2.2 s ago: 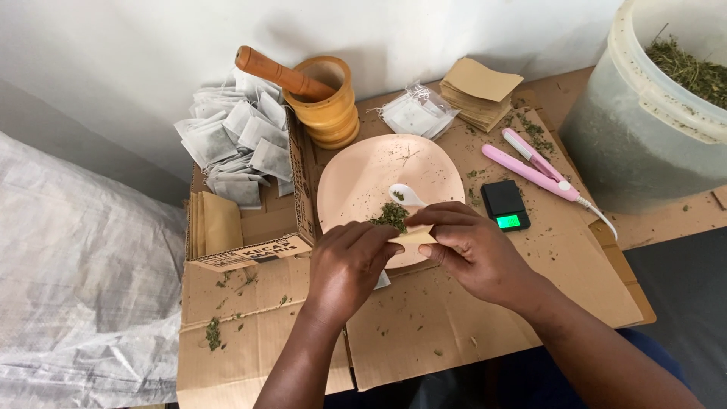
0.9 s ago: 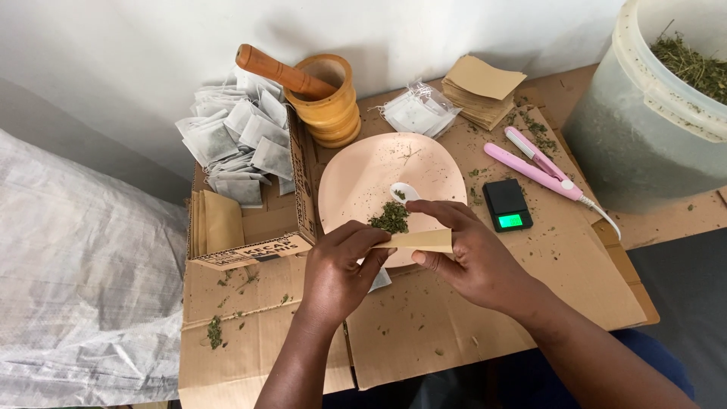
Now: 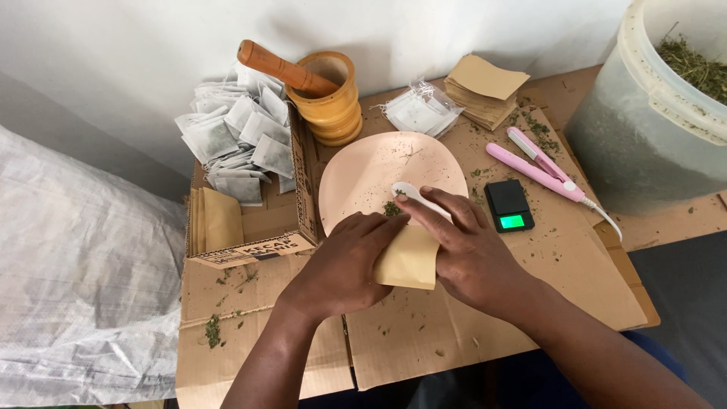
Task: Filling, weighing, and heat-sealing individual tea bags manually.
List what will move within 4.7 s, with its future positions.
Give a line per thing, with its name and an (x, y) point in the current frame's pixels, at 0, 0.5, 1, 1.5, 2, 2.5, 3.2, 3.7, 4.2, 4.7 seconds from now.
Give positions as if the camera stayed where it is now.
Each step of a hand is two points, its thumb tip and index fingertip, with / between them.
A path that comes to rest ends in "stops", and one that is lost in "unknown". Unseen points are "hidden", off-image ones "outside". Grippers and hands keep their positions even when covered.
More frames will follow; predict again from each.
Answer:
brown kraft paper pouch: (407, 257) (398, 248) (404, 255) (408, 256) (408, 263) (401, 270) (400, 262) (394, 258) (390, 259) (355, 254)
left hand: (388, 284)/(407, 219) (386, 280)/(401, 209) (385, 283)/(410, 220) (377, 283)/(410, 216) (377, 284)/(412, 224) (366, 290)/(405, 235) (354, 269)/(363, 234) (350, 261)/(357, 229) (388, 307)/(392, 215) (360, 289)/(367, 224)
right hand: (424, 250)/(419, 256) (423, 256)/(421, 261) (422, 270)/(435, 277) (431, 282)/(442, 281) (428, 288)/(433, 284) (425, 294)/(436, 295) (426, 284)/(439, 291) (419, 282)/(435, 289) (407, 281)/(422, 285) (392, 267)/(383, 272)

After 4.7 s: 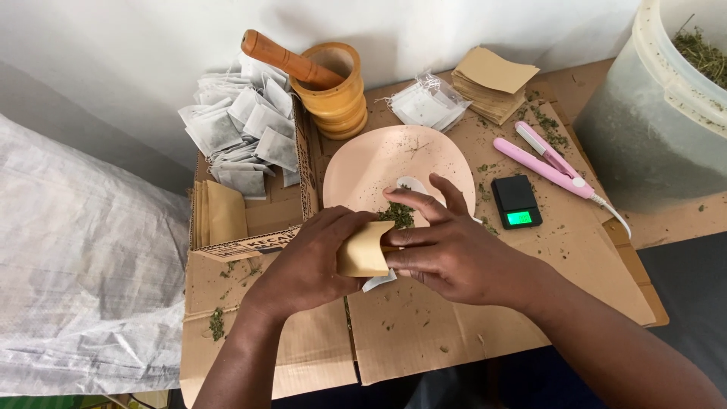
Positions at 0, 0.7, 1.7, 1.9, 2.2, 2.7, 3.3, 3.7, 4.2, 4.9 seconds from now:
brown kraft paper pouch: (362, 250) (329, 266) (372, 257) (376, 258) (377, 257) (380, 255) (381, 254) (380, 254) (383, 255) (389, 258)
white filled tea bag: (378, 279) (374, 271) (417, 238) (418, 238) (419, 239) (423, 239) (422, 243) (416, 245) stops
left hand: (367, 285)/(374, 219) (335, 297)/(338, 234) (369, 283)/(362, 226) (371, 286)/(365, 226) (372, 284)/(365, 225) (375, 279)/(369, 223) (375, 278)/(369, 222) (373, 279)/(369, 222) (377, 281)/(373, 224) (382, 283)/(380, 225)
right hand: (400, 264)/(391, 268) (365, 250)/(351, 229) (432, 220)/(430, 220) (430, 220)/(429, 220) (431, 223)/(430, 221) (438, 220)/(441, 221) (421, 237)/(426, 236) (425, 241)/(426, 239) (421, 249)/(426, 248) (413, 255)/(421, 254)

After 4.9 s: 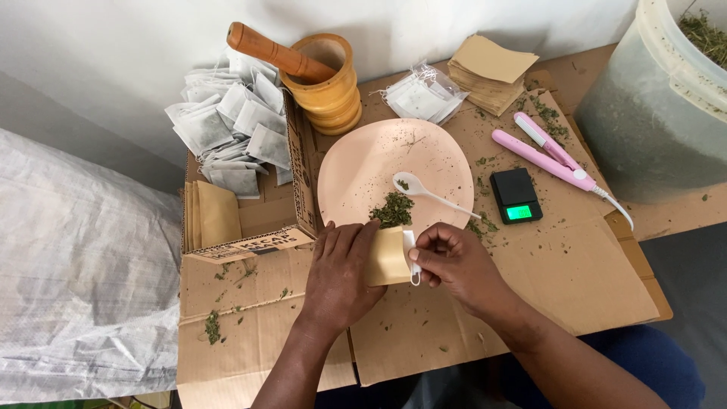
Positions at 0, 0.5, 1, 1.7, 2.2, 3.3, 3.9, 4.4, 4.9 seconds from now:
brown kraft paper pouch: (385, 257) (390, 264) (402, 269) (401, 269) (377, 265) (380, 268) (382, 271) stops
left hand: (378, 283)/(375, 223) (384, 289)/(386, 228) (392, 295)/(398, 231) (390, 298)/(399, 233) (380, 302)/(384, 230) (380, 303)/(390, 233) (383, 308)/(397, 236) (377, 311)/(397, 238) (377, 312)/(397, 239)
right hand: (410, 253)/(417, 252) (403, 263)/(411, 251) (390, 267)/(395, 251) (392, 268)/(394, 252) (408, 286)/(399, 269) (403, 301)/(403, 293) (403, 302)/(393, 273) (404, 312)/(403, 302) (408, 308)/(405, 295)

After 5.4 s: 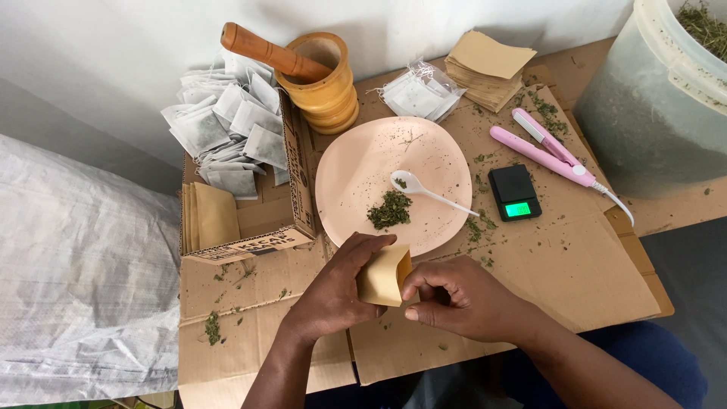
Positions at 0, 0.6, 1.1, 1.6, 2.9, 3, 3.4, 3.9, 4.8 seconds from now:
brown kraft paper pouch: (383, 275) (385, 278) (383, 277) (385, 280) (385, 249) (384, 249) (387, 273) (393, 279) (398, 281)
left hand: (376, 311)/(396, 239) (378, 311)/(398, 241) (374, 312)/(396, 242) (376, 313)/(400, 242) (404, 277)/(360, 209) (414, 279)/(355, 208) (389, 269)/(389, 255) (378, 258)/(387, 260) (387, 268)/(393, 267)
right hand: (404, 311)/(408, 307) (404, 313)/(410, 307) (409, 308)/(401, 288) (405, 319)/(400, 305) (400, 269)/(404, 240) (402, 260)/(406, 238) (410, 258)/(411, 234) (414, 250)/(418, 229) (415, 258)/(421, 233)

